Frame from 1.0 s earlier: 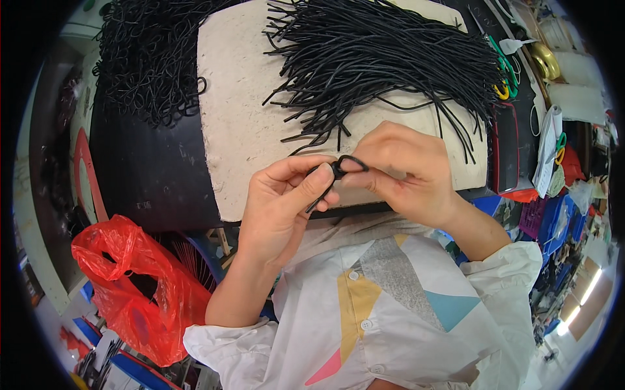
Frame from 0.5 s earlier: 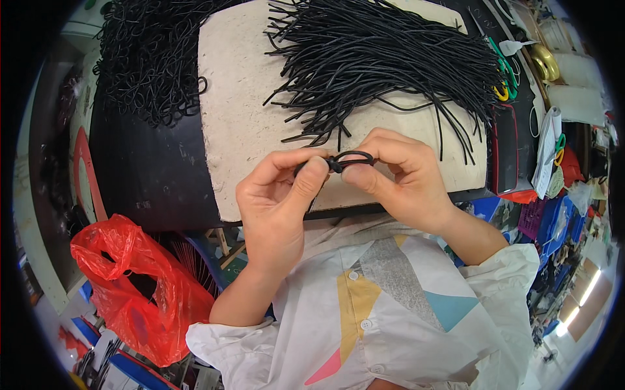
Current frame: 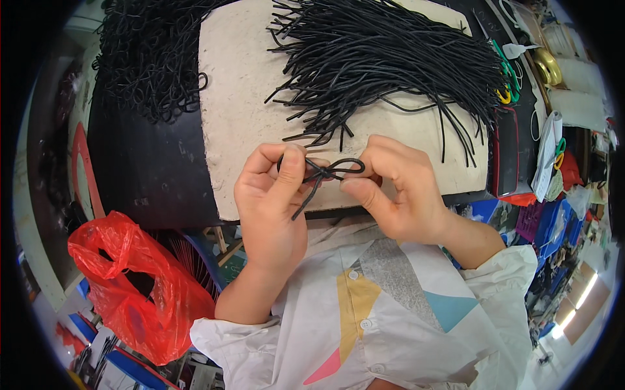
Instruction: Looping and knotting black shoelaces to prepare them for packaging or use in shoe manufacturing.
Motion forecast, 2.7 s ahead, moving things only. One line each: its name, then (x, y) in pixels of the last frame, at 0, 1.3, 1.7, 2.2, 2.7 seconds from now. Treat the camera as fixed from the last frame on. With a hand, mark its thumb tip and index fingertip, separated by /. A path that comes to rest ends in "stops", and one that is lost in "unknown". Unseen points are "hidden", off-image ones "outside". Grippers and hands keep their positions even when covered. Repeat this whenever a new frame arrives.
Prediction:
black shoelace tied in a bow: (324, 173) (358, 202) (349, 187) (346, 183) (355, 199)
left hand: (295, 151)/(299, 152) (351, 204)/(355, 203) (339, 198)/(342, 172) (330, 194)/(330, 167) (347, 207)/(350, 199)
right hand: (349, 187)/(368, 185) (363, 183)/(362, 198) (376, 151)/(363, 167) (372, 164)/(363, 174) (363, 186)/(363, 193)

